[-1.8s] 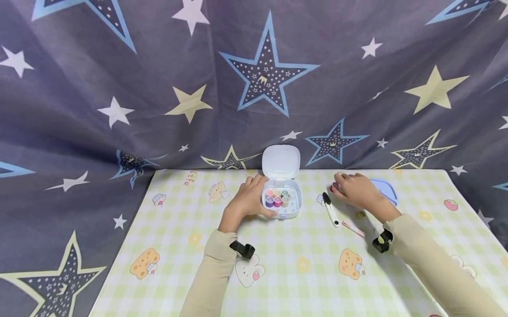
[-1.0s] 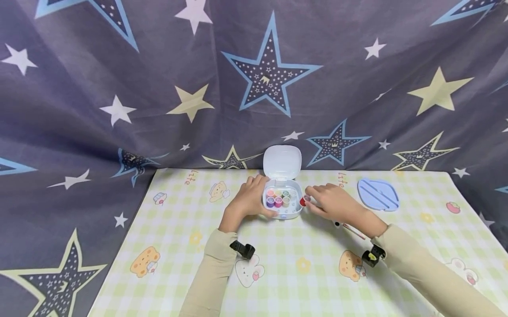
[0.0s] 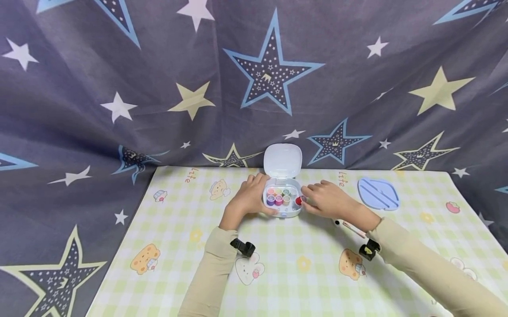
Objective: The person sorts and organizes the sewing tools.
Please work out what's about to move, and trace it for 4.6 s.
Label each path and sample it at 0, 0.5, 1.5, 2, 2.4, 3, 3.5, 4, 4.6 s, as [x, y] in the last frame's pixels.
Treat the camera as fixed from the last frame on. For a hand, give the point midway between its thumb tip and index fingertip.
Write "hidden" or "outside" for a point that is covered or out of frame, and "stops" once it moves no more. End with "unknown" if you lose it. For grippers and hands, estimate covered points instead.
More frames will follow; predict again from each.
right hand: [298, 199] [291, 199] [288, 200] [287, 201] [288, 200] [288, 201] [288, 201] [291, 196] [324, 171]

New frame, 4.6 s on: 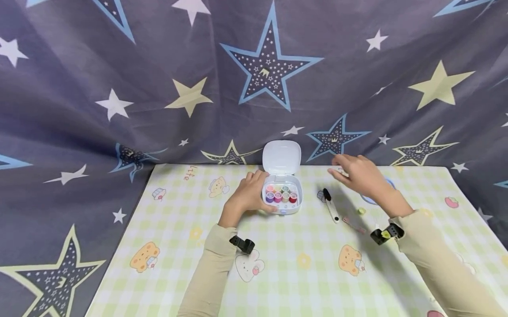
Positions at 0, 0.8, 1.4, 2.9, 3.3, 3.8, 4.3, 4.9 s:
blue plastic insert tray: [376, 192] [375, 190] [375, 189] [373, 189] [370, 190] [367, 186] [362, 182] [340, 176]
right hand: [323, 167] [360, 177] [362, 181] [363, 184] [363, 184] [359, 179] [353, 176] [332, 170]

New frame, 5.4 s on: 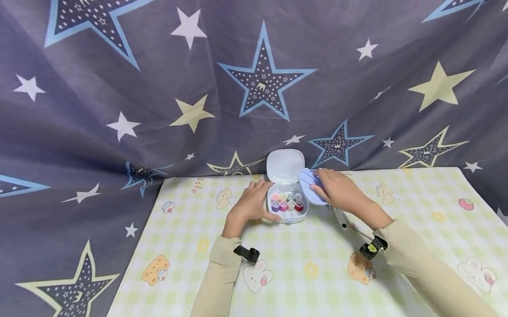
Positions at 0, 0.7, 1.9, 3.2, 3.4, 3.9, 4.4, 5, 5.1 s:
blue plastic insert tray: [314, 187] [291, 194] [283, 200] stops
right hand: [306, 180] [284, 187] [276, 192] stops

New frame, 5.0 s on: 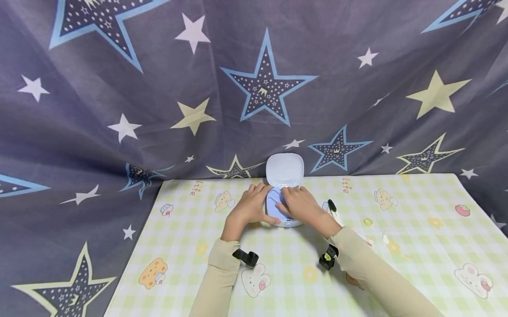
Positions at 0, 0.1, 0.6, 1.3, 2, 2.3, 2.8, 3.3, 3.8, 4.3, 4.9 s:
white thread snips with black cap: [334, 211] [334, 211] [334, 211] [334, 211] [334, 211] [334, 208] [333, 207] [328, 211] [327, 213] [326, 214] [314, 205]
right hand: [274, 199] [274, 199] [274, 199] [292, 193] [322, 202] [324, 206] [327, 208] [320, 208] [321, 213] [322, 215] [312, 207]

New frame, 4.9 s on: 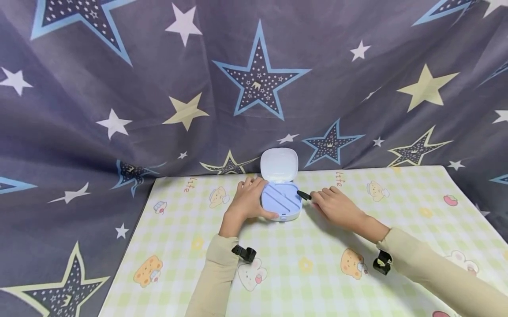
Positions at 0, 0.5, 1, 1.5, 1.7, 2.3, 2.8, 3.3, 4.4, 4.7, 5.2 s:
white thread snips with black cap: [310, 199] [293, 199] [288, 201] [283, 199] [282, 198] [280, 197] stops
right hand: [306, 202] [289, 201] [284, 203] [279, 200] [278, 200] [275, 197] [273, 195] stops

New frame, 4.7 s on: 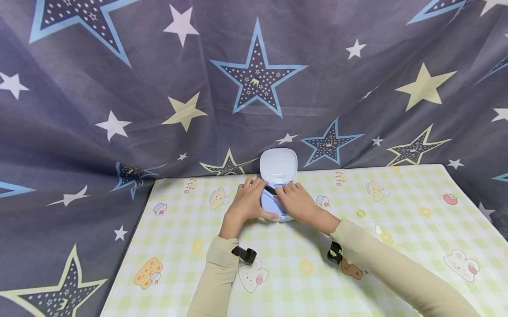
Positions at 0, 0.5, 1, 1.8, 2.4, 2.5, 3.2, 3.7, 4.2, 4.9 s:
pink seam ripper: hidden hidden hidden [357, 226] [348, 224] [347, 223] [337, 221] [338, 221] [334, 222] [321, 211]
right hand: [271, 195] [271, 195] [277, 191] [320, 197] [340, 221] [341, 221] [333, 220] [336, 221] [331, 219] [318, 210]

